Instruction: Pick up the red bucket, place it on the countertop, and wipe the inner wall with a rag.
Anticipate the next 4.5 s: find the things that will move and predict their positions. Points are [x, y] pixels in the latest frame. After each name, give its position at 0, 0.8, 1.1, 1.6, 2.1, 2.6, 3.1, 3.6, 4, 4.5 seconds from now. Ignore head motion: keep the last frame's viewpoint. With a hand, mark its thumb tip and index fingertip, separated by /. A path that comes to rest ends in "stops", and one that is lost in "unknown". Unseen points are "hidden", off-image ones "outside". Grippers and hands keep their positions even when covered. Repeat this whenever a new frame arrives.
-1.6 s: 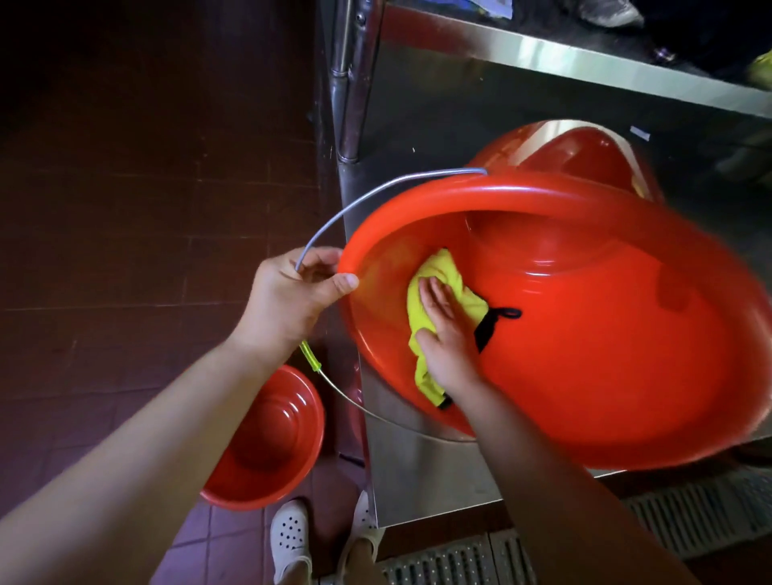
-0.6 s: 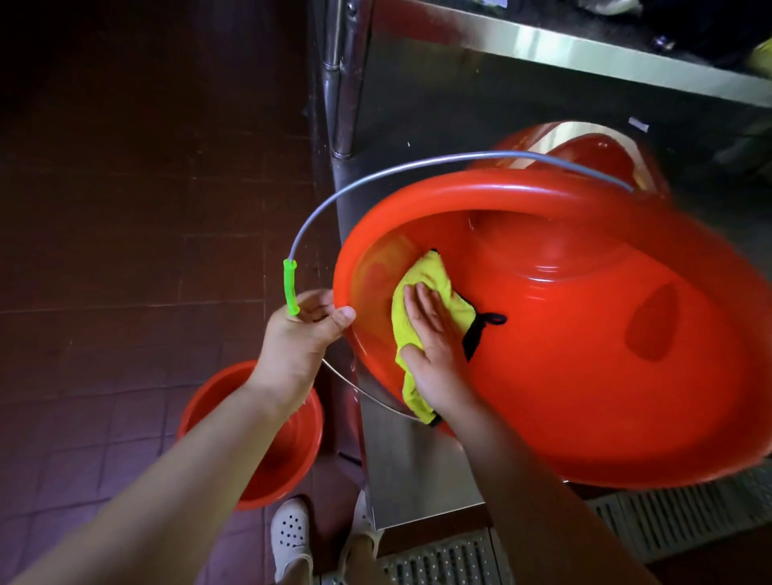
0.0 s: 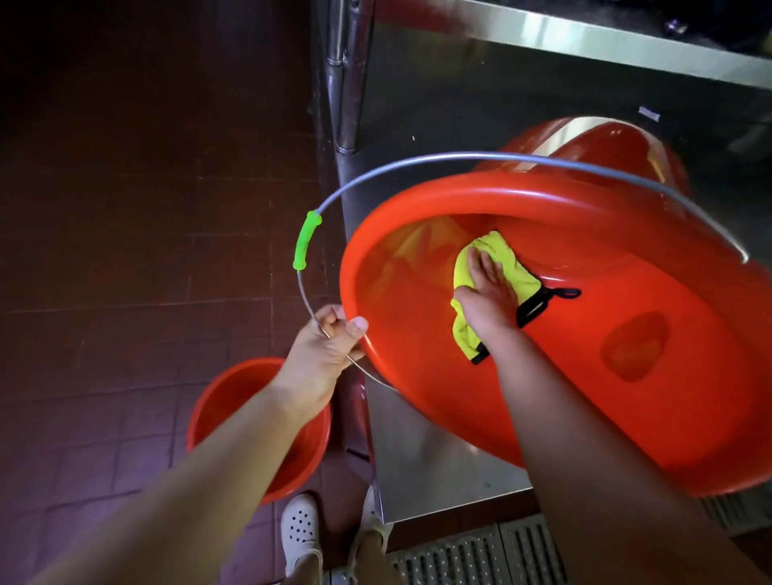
red plastic bucket with wire handle: [564, 308] [573, 318] [558, 317] [558, 334] [565, 331] [579, 344] [561, 304] [579, 335] [581, 328] [582, 340]
yellow and black rag: [497, 289] [505, 297] [485, 309] [469, 326] [503, 305] [445, 363] [498, 296] [439, 358] [509, 301] [455, 351]
left hand: [367, 321]/[352, 318] [369, 287]/[354, 248] [379, 325]/[369, 308] [363, 306]/[341, 289] [376, 333]/[368, 297] [380, 332]/[376, 311] [362, 335]/[355, 313] [372, 342]/[373, 329] [372, 294]/[369, 287] [384, 360]/[378, 337]
right hand: [458, 291]/[471, 248] [472, 298]/[481, 257] [448, 315]/[461, 267] [440, 339]/[441, 287] [469, 306]/[475, 261] [418, 395]/[409, 330] [459, 299]/[467, 257] [401, 379]/[403, 324] [477, 297]/[484, 260] [413, 369]/[422, 318]

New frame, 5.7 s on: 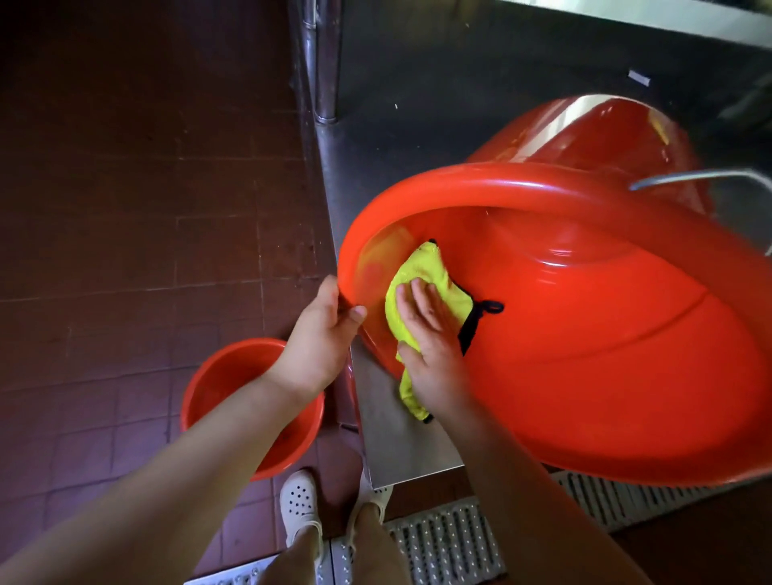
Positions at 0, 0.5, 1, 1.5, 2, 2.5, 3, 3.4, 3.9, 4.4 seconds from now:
red plastic bucket with wire handle: [564, 296] [564, 275] [577, 283] [637, 331] [596, 253] [596, 170] [625, 169] [580, 165] [548, 195] [550, 184]
yellow and black rag: [428, 316] [504, 261] [438, 305] [525, 323] [561, 171] [448, 202] [508, 159] [460, 208] [528, 173] [471, 223]
left hand: [365, 304]/[362, 294] [361, 258]/[355, 246] [373, 328]/[369, 294] [376, 252]/[349, 256] [344, 186]/[322, 162] [340, 161]/[328, 126] [398, 68]/[393, 40] [321, 125]/[328, 74] [301, 158]/[300, 109] [308, 150]/[313, 94]
right hand: [403, 344]/[398, 287] [475, 269]/[472, 227] [403, 329]/[405, 271] [516, 337]/[482, 295] [548, 193]/[539, 131] [433, 245]/[407, 233] [475, 217]/[452, 182] [428, 242]/[412, 207] [502, 213]/[492, 149] [443, 248]/[446, 207]

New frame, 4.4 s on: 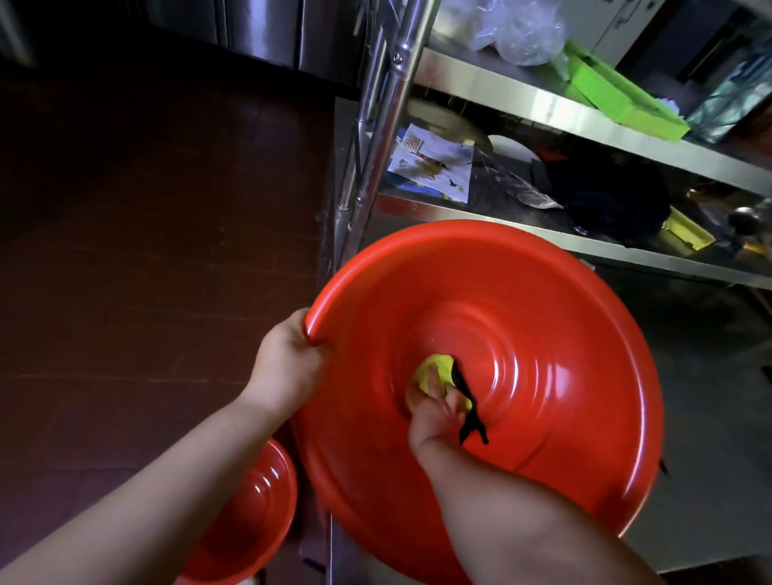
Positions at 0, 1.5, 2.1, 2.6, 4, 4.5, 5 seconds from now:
red plastic bucket with wire handle: [478, 398] [496, 408] [496, 415] [482, 390] [500, 387] [496, 386] [510, 410]
yellow and black rag: [442, 384] [467, 330] [473, 404] [439, 320] [474, 241] [402, 263] [499, 257]
left hand: [330, 351]/[339, 325] [346, 347]/[351, 325] [343, 355]/[349, 333] [351, 335]/[357, 307] [371, 329]/[385, 302] [365, 340]/[381, 314] [414, 309]/[396, 291]
right hand: [418, 401]/[423, 367] [448, 358]/[447, 313] [456, 382]/[483, 389] [429, 335]/[452, 275] [458, 299]/[446, 219] [414, 287]/[397, 231] [492, 274]/[507, 224]

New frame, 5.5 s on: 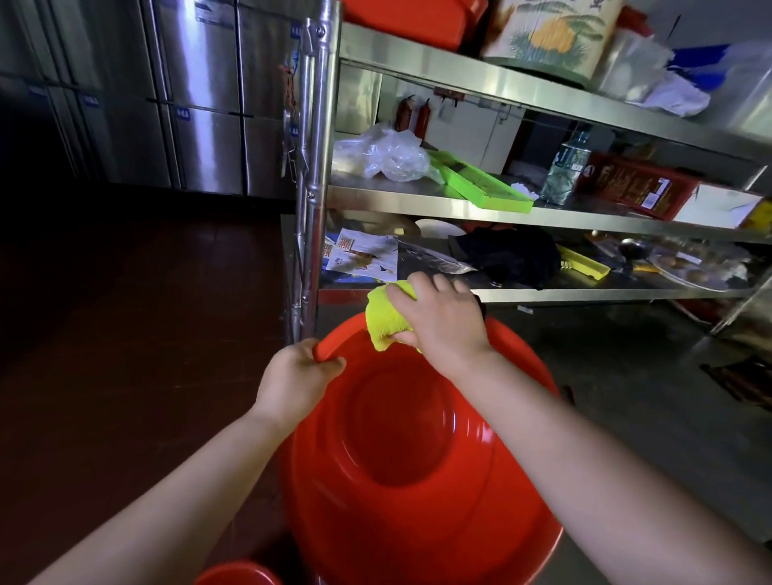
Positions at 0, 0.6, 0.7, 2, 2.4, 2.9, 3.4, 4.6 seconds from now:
red plastic bucket with wire handle: [422, 449] [407, 437] [410, 446] [416, 432] [391, 391] [404, 392] [389, 403] [459, 440]
yellow and black rag: [391, 314] [445, 318] [415, 318] [452, 307] [489, 375] [480, 360] [421, 386] [606, 444]
left hand: [342, 358]/[337, 363] [320, 382]/[297, 365] [345, 369]/[326, 341] [354, 342]/[350, 345] [311, 337]/[306, 339] [344, 357]/[322, 357] [424, 359]/[423, 352] [462, 356]/[443, 332]
right hand: [398, 346]/[399, 294] [443, 325]/[451, 287] [424, 335]/[418, 293] [461, 340]/[462, 288] [486, 365]/[512, 333] [469, 345]/[487, 307] [424, 376]/[468, 315] [604, 392]/[627, 382]

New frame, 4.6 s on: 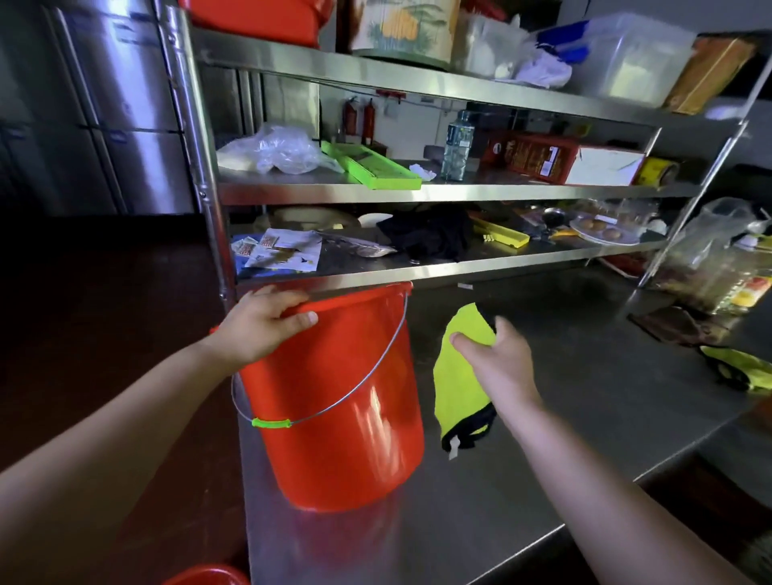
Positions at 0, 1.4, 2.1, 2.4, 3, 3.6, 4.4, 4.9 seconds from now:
red plastic bucket with wire handle: [335, 392] [307, 439] [299, 430] [287, 438] [275, 446] [296, 444] [285, 446] [292, 433]
yellow and black rag: [464, 376] [319, 416] [332, 438] [316, 488] [267, 367] [320, 493] [289, 423] [295, 483]
left hand: [322, 315]/[314, 298] [274, 312]/[261, 329] [261, 308]/[255, 320] [279, 300]/[276, 303] [258, 309]/[244, 322] [289, 319]/[275, 329] [235, 325]/[241, 334] [276, 312]/[273, 313]
right hand: [455, 331]/[483, 322] [299, 449]/[274, 394] [312, 472]/[296, 422] [292, 544]/[268, 474] [252, 373]/[237, 343] [309, 520]/[288, 469] [268, 450]/[249, 414] [267, 521]/[247, 472]

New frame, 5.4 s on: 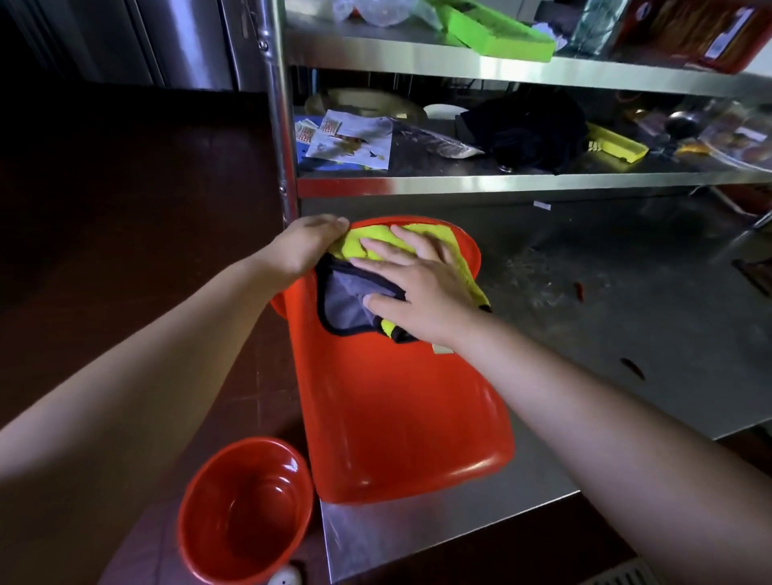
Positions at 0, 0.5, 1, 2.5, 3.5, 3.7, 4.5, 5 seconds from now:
red plastic bucket with wire handle: [392, 362] [366, 353] [379, 354] [397, 340] [399, 337] [404, 337] [403, 341] [419, 336]
yellow and black rag: [392, 280] [405, 425] [374, 269] [368, 304] [406, 355] [417, 352] [491, 353] [475, 380]
left hand: [348, 226]/[353, 244] [322, 227]/[336, 230] [333, 210]/[338, 236] [307, 238]/[314, 279] [324, 234]/[327, 264] [332, 233]/[336, 260] [372, 214]/[358, 224] [372, 223]/[364, 238]
right hand: [363, 293]/[348, 258] [382, 463]/[355, 410] [347, 273]/[330, 242] [340, 333]/[313, 287] [361, 399]/[349, 341] [387, 388]/[369, 332] [457, 375]/[460, 316] [443, 414]/[429, 351]

